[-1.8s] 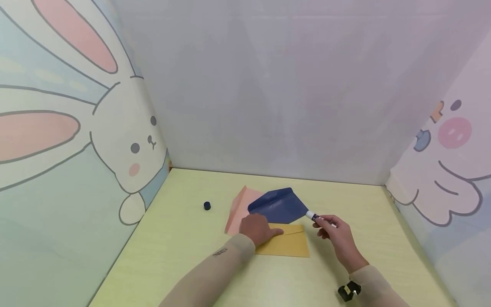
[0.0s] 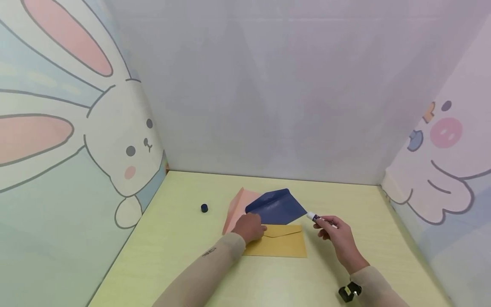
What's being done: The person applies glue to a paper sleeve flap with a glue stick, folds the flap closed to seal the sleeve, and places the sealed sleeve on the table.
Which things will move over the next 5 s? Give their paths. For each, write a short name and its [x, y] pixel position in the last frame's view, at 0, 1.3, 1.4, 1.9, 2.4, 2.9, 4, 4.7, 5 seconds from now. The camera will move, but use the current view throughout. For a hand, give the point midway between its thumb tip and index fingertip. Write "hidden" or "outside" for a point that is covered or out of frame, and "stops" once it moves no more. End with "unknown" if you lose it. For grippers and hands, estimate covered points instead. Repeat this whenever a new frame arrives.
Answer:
navy blue envelope: [276, 208] [276, 208] [276, 208] [276, 208] [276, 208] [276, 208] [277, 211] [283, 215] [287, 227]
yellow envelope: [275, 240] [275, 241] [274, 241] [274, 241] [274, 241] [277, 250] [278, 255] stops
left hand: [262, 235] [266, 237] [264, 236] [263, 231] [264, 228] [269, 234] [249, 206] [261, 206] [263, 216]

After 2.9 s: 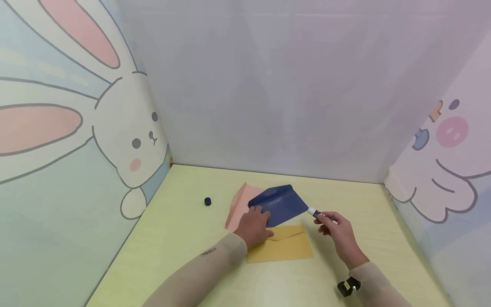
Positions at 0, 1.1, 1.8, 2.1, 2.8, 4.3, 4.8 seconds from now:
glue stick: [321, 216] [325, 217] [325, 217] [323, 217] [317, 207] [284, 210] [289, 210]
navy blue envelope: [278, 206] [279, 207] [285, 210] [289, 222] stops
left hand: [271, 228] [252, 201] [264, 201] [266, 211] [278, 227] [279, 237] [279, 237]
right hand: [320, 218] [326, 219] [324, 220] [323, 219] [314, 208] [281, 216] [286, 216]

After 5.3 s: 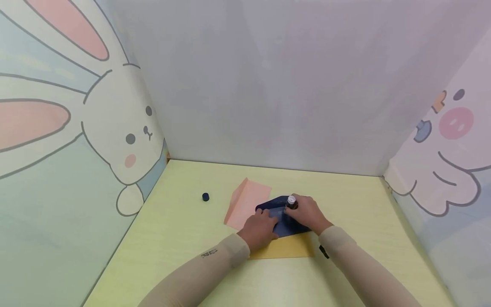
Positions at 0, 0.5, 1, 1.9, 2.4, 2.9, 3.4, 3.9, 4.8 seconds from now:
glue stick: [292, 204] [298, 203] [303, 200] [283, 207] [284, 206] [288, 206] [291, 204] [293, 204] [297, 199]
right hand: [289, 211] [295, 210] [299, 206] [278, 212] [280, 213] [283, 212] [287, 211] [290, 211] [292, 205]

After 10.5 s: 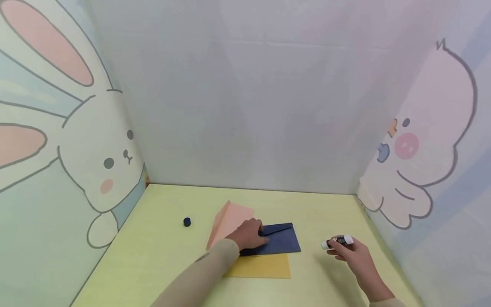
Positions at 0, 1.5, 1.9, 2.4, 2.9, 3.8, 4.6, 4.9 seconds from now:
glue stick: [338, 242] [296, 239] stops
left hand: [264, 239] [261, 233] [261, 236] [265, 237] [261, 238] [252, 235] [270, 235] [272, 234]
right hand: [333, 244] [293, 240] stops

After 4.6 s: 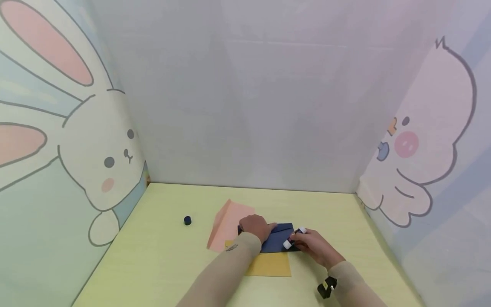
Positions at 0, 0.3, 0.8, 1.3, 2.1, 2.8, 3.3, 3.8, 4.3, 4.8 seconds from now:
left hand: [269, 233] [271, 233] [265, 235] [256, 234] [258, 233] [277, 234] [267, 234] [256, 232] [256, 230] [272, 231]

